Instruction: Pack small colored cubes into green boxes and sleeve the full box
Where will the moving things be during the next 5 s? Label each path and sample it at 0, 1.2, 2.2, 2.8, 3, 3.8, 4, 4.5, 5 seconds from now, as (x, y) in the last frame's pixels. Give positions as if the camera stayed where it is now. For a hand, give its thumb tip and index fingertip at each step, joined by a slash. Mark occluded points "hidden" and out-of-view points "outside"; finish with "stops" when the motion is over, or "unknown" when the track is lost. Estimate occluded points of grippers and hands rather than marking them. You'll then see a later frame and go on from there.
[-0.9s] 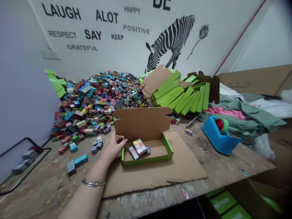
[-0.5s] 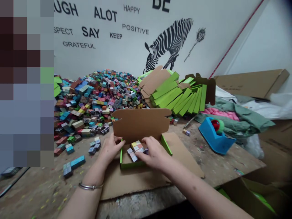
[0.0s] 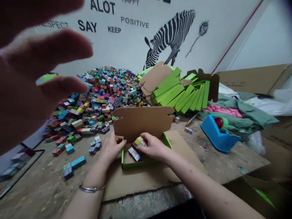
yellow, orange and white cube block: (140, 142) hidden (156, 144) (152, 145) (151, 145) (148, 145) (148, 145) (146, 145) (142, 143)
pale gray cube strip: (134, 154) (134, 154) (132, 151) (131, 147) stops
dark red patterned cube strip: hidden (136, 146) (130, 145) (131, 142) stops
purple cube strip: (150, 152) (150, 152) (150, 152) (150, 152) (150, 152) (142, 147) (140, 149) stops
right hand: (138, 146)/(140, 139) (138, 150)/(140, 149) (134, 152)/(136, 150) (138, 142)/(140, 141) (151, 140)/(151, 139) (142, 149)/(142, 146) (140, 152)/(139, 147) (150, 147)/(148, 143) (148, 145)/(144, 143)

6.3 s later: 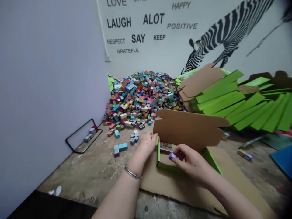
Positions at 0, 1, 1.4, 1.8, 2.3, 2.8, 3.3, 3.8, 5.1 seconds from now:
purple cube strip: (173, 156) hidden hidden (178, 198) (181, 157) stops
bunch of blue cubes: (120, 148) (123, 146) (127, 147) (132, 144) (176, 158) (178, 158) (173, 157) (174, 155) (179, 155)
left hand: (156, 134)/(155, 135) (122, 149)/(122, 144) (126, 150)/(127, 139) (133, 148)/(133, 141) (173, 158)/(177, 157) (174, 161)/(178, 157) (163, 156)/(163, 151) (165, 155)/(164, 153) (133, 138)/(136, 132)

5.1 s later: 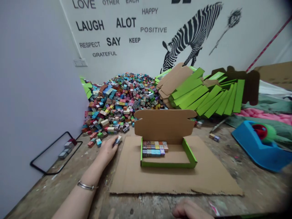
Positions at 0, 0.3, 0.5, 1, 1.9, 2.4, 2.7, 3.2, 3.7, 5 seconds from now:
bunch of gray, blue and white cubes: (118, 141) (129, 139) (161, 147) (162, 147) (169, 144) (160, 145) (156, 145) (155, 143) (168, 144) hidden
left hand: (116, 143)/(119, 137) (130, 143)/(132, 131) (156, 151)/(163, 143) (158, 150)/(163, 141) (154, 150)/(159, 141) (150, 138)/(153, 133) (138, 130)/(140, 129) (149, 140)/(151, 139) (153, 147)/(155, 144) (103, 131)/(104, 130)

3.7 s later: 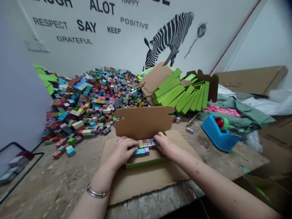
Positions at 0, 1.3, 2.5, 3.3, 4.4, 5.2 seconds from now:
bunch of pink, brown and cream cubes: hidden hidden hidden (82, 139) hidden (155, 149)
left hand: (137, 147)/(140, 144) (75, 136)/(76, 135) (54, 142)/(50, 141) (45, 143)/(43, 142) (149, 160)/(154, 148) (152, 168)/(155, 153)
right hand: (157, 144)/(155, 144) (78, 132)/(80, 122) (73, 134)/(77, 125) (82, 147)/(86, 139) unknown

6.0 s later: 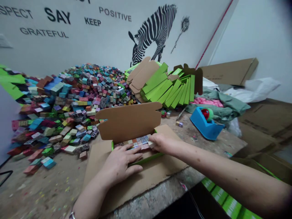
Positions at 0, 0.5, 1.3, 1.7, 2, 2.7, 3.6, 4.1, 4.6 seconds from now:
left hand: (142, 168)/(144, 156) (141, 166)/(143, 155) (141, 166)/(143, 157) (141, 167)/(143, 157) (140, 167)/(143, 157) (141, 167)/(142, 157) (140, 166)/(143, 157) (136, 156)/(139, 150) outside/(13, 147)
right hand: (155, 148)/(153, 144) (155, 138)/(155, 137) (152, 141)/(154, 138) (152, 142)/(154, 138) (152, 140)/(154, 139) (158, 141)/(153, 137) (157, 142)/(156, 142) (151, 140)/(152, 140) (75, 159)/(80, 152)

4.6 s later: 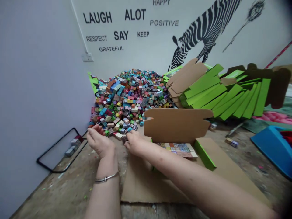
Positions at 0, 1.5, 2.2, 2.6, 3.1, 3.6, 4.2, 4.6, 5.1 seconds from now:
brown patterned cube piece: hidden (278, 187) (255, 172) (255, 172) hidden hidden hidden (223, 158) (207, 158)
cream-topped cube piece: hidden (249, 179) (233, 169) (231, 163) (209, 149) (196, 154) (195, 154) (195, 154) hidden
left hand: (89, 129)/(97, 125) (182, 175)/(181, 166) (174, 170)/(172, 170) (194, 168)/(191, 158) (200, 172)/(196, 159) (200, 172)/(196, 160) (199, 172)/(196, 160) (198, 172)/(197, 164) (199, 172)/(197, 163)
right hand: (125, 145)/(127, 141) (250, 183)/(240, 176) (236, 172)/(232, 167) (233, 165)/(227, 160) (209, 150)/(207, 150) (198, 159)/(194, 152) (209, 155)/(206, 151) (219, 161)/(216, 159) (200, 161)/(200, 159)

